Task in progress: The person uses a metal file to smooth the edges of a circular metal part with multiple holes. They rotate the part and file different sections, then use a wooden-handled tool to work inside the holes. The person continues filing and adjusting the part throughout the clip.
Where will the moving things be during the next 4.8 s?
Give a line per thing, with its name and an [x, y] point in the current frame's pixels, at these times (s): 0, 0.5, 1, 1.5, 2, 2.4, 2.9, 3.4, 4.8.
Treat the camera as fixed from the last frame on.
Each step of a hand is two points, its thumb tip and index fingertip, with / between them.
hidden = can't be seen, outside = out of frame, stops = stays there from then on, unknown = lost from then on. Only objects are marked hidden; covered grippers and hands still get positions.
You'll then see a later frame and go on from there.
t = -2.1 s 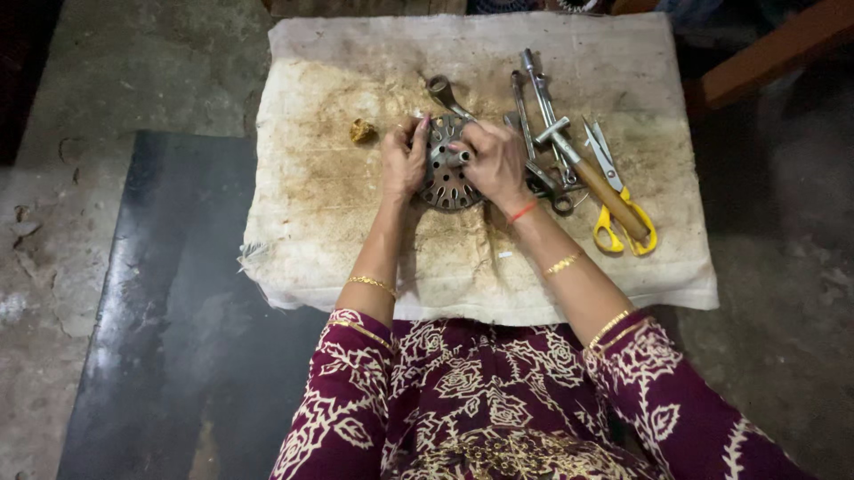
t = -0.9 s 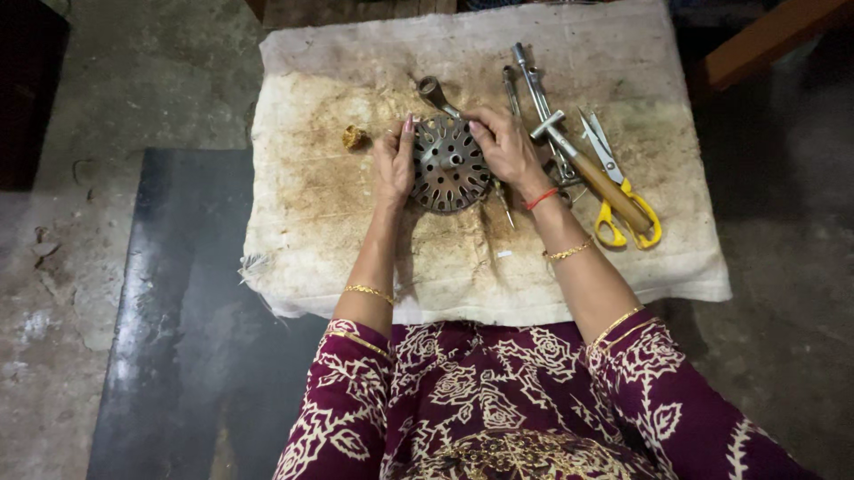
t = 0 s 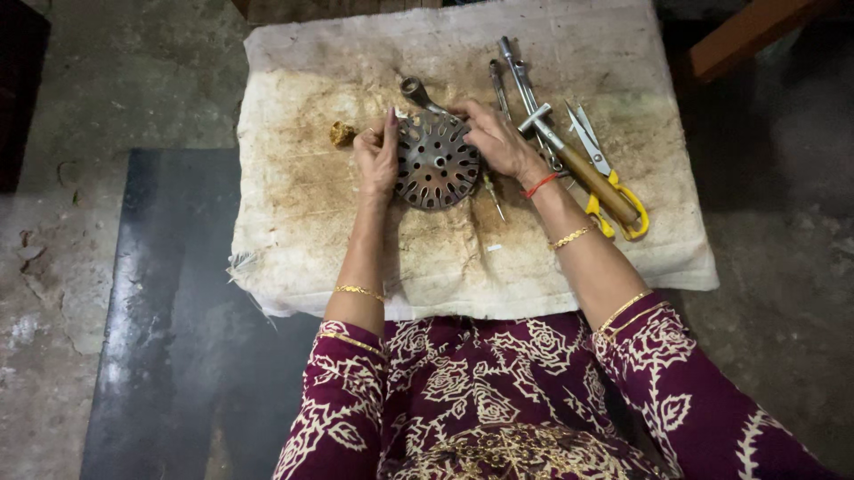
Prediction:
circular perforated metal part with shaft: [435, 163] [437, 163] [435, 162] [436, 164] [437, 164] [436, 164] [431, 164] [437, 163] [440, 126]
left hand: [391, 113]/[395, 140] [394, 113]/[407, 139] [392, 111]/[405, 140] [394, 112]/[407, 137] [391, 114]/[399, 149] [386, 115]/[407, 127] [380, 126]/[390, 142] [394, 138]/[396, 152] [402, 112]/[403, 106]
right hand: [469, 138]/[451, 112] [458, 147]/[451, 111] [452, 150]/[451, 112] [452, 125]/[455, 114] [447, 134]/[452, 116] [450, 135]/[453, 116] [451, 125]/[448, 120] [458, 126]/[454, 117] [482, 98]/[482, 92]

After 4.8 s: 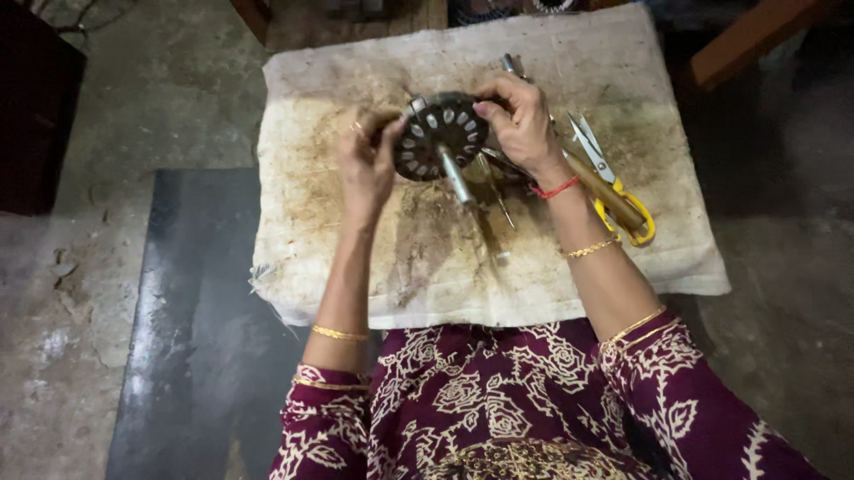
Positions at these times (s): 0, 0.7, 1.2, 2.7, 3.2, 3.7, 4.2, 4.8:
left hand: [400, 124]/[401, 119] [397, 153]/[411, 131] [397, 158]/[406, 145] [452, 139]/[440, 132] [454, 136]/[442, 134] [455, 139]/[442, 134] [468, 140]/[452, 118] [461, 138]/[444, 131]
right hand: [479, 106]/[480, 100] [479, 123]/[474, 113] [459, 194]/[473, 171] [465, 174]/[476, 175] stops

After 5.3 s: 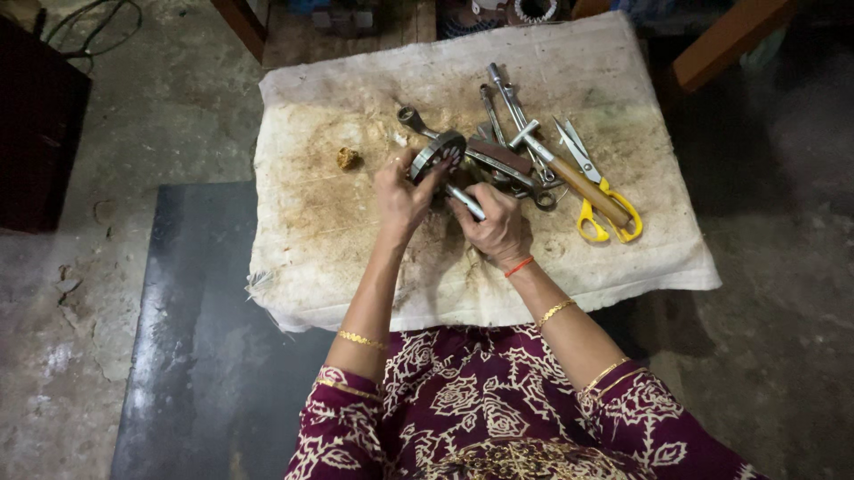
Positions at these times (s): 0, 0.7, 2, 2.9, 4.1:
circular perforated metal part with shaft: [438, 159] [432, 165] [432, 176] [445, 165] [450, 159]
left hand: [443, 163]/[431, 147] [440, 170]/[421, 159] [429, 157]/[429, 148] [424, 158]/[426, 143] [446, 168]/[435, 160]
right hand: [452, 199]/[466, 199] [455, 209]/[460, 205] [452, 209]/[459, 206] [456, 184]/[467, 185] [466, 187]/[475, 179]

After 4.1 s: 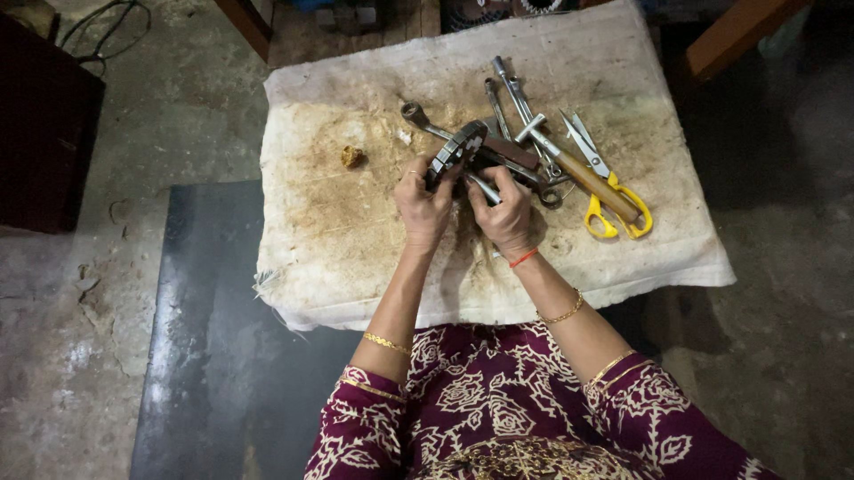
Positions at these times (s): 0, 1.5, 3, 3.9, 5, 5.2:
circular perforated metal part with shaft: [456, 155] [456, 155] [441, 170] [454, 166] stops
left hand: [453, 165]/[441, 157] [458, 160]/[449, 141] [419, 146]/[428, 148] [446, 181]/[443, 163] [456, 181]/[446, 161] [456, 181]/[446, 160]
right hand: [473, 183]/[482, 175] [470, 188]/[479, 184] [456, 190]/[459, 209] [474, 188]/[479, 185] [482, 186]/[491, 187] [481, 186]/[490, 189]

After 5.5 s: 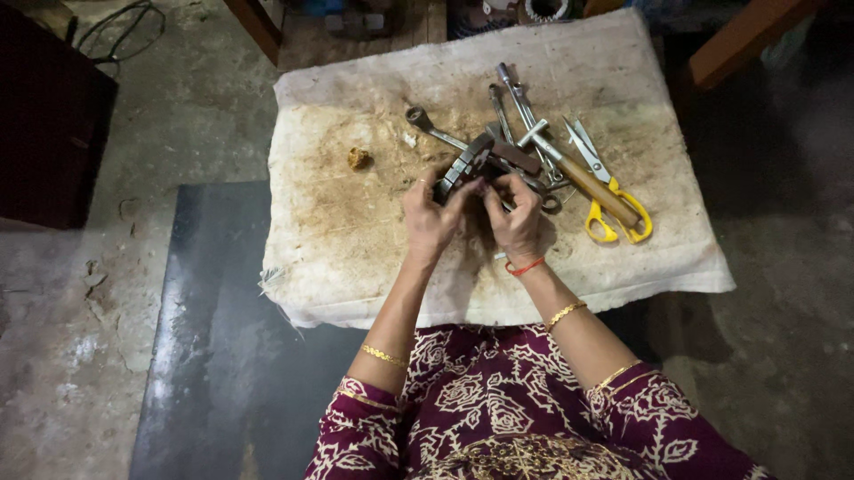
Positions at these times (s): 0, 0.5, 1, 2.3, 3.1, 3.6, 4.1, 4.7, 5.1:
circular perforated metal part with shaft: [464, 167] [467, 163] [465, 160] [453, 165] [445, 173] [447, 170] [445, 175] [455, 168] [449, 168]
left hand: [475, 183]/[453, 159] [475, 167]/[460, 161] [472, 166]/[452, 161] [473, 181]/[443, 146] [448, 159]/[429, 161] [451, 158]/[435, 156] [458, 161]/[438, 144] [461, 161]/[443, 159] [454, 168]/[442, 163]
right hand: [486, 187]/[492, 188] [482, 194]/[492, 191] [480, 190]/[490, 190] [471, 198]/[476, 190] [460, 200]/[475, 197] stops

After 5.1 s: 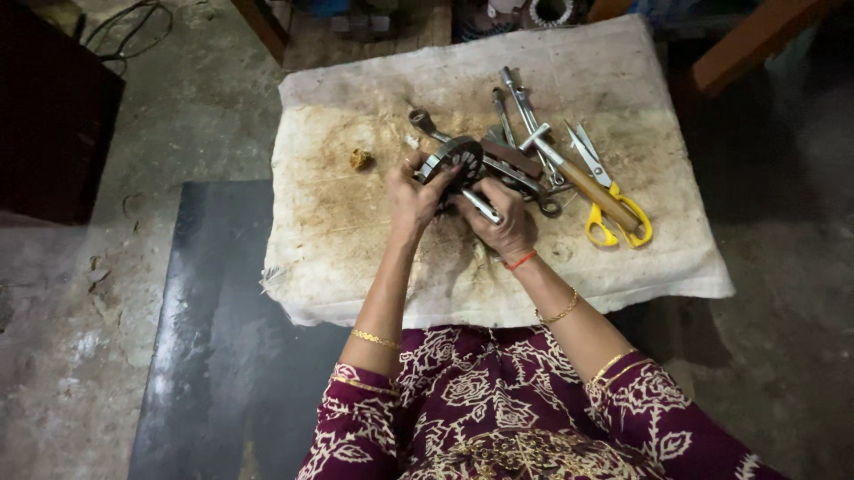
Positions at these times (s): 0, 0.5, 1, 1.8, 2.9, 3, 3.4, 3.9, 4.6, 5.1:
left hand: [453, 169]/[442, 165] [468, 177]/[443, 150] [466, 173]/[444, 138] [460, 162]/[439, 162] [463, 171]/[443, 153] [462, 169]/[446, 153] [459, 168]/[446, 154] [462, 167]/[444, 160] [426, 143]/[434, 164] [465, 174]/[450, 144]
right hand: [456, 198]/[472, 196] [455, 200]/[467, 197] [461, 201]/[470, 201] [460, 200]/[468, 201] [459, 209]/[468, 210] [459, 209]/[471, 213] [456, 213]/[470, 214] [457, 211]/[469, 212] [473, 195]/[480, 204] [476, 206]/[480, 194]

